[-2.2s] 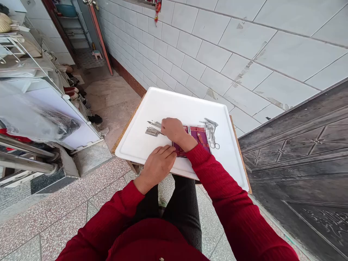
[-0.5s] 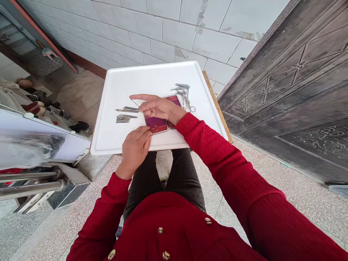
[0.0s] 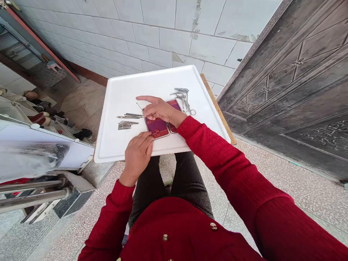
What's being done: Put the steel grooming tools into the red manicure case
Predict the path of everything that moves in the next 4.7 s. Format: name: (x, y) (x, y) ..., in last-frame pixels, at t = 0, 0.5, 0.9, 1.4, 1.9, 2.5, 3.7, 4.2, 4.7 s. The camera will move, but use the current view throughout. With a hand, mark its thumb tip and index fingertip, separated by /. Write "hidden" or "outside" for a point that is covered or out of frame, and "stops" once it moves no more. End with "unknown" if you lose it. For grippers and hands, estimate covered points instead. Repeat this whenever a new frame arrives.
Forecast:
thin steel pick: (140, 107) (137, 109) (142, 108) (144, 113) (145, 116) (146, 118) (146, 120) hidden hidden
right hand: (144, 115)/(136, 102) (142, 116)/(131, 104) (143, 116)/(138, 103) (146, 114)/(140, 107) (147, 112)/(141, 109) (149, 110)/(142, 113) (150, 115)/(145, 118) (143, 116)/(143, 120) (139, 117)/(140, 121)

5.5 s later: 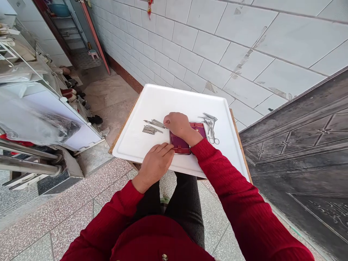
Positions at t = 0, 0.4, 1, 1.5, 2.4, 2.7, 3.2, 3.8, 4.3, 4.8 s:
right hand: (170, 123)/(166, 127) (166, 123)/(165, 127) (165, 124)/(165, 126) (166, 123)/(165, 126) (161, 128)/(161, 131) (161, 126)/(161, 130) (162, 126)/(161, 130) (163, 123)/(161, 128) stops

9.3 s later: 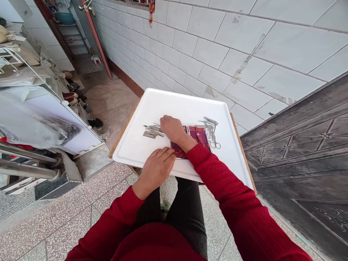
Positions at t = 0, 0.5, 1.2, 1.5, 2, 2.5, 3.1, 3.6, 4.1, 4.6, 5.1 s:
slim steel cuticle tool: hidden (168, 123) (175, 127) (174, 129) (174, 131) (174, 134) hidden hidden hidden hidden hidden
right hand: (166, 124)/(162, 125) (167, 124)/(165, 116) (176, 126)/(173, 118) (176, 126)/(171, 121) (180, 125)/(172, 124) (178, 128)/(171, 129) (172, 127)/(169, 131) (166, 126)/(164, 130) (164, 128)/(162, 132) (161, 131)/(161, 135) (160, 131)/(160, 133)

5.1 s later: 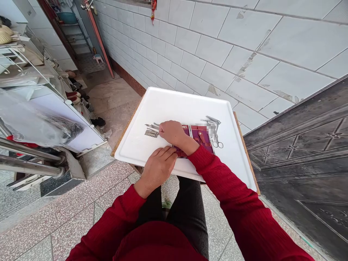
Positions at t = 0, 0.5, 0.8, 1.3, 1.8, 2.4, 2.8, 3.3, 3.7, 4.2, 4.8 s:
slim steel manicure stick: hidden hidden hidden hidden hidden (158, 126) (174, 127) (177, 127) (177, 132) (177, 134) (177, 136)
right hand: (162, 130)/(162, 132) (161, 130)/(161, 132) (162, 132)/(160, 133) (161, 128)/(160, 132) (160, 131)/(160, 133) (162, 130)/(161, 133) (174, 130)/(171, 120) (178, 128)/(175, 120) (182, 125)/(174, 126) (182, 126)/(175, 127) (174, 126)/(170, 129)

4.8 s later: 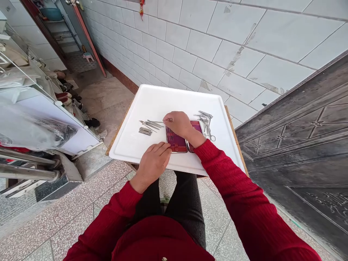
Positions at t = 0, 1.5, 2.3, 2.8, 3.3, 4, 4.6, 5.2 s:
flat steel manicure tool: hidden hidden (150, 121) (151, 121) (172, 122) (172, 127) (173, 130) hidden
right hand: (167, 122)/(164, 126) (173, 120)/(170, 122) (156, 122)/(156, 125) (156, 124)/(155, 126) (172, 124)/(169, 116) (176, 121)/(170, 122) (177, 122)/(172, 124) (170, 123)/(166, 126)

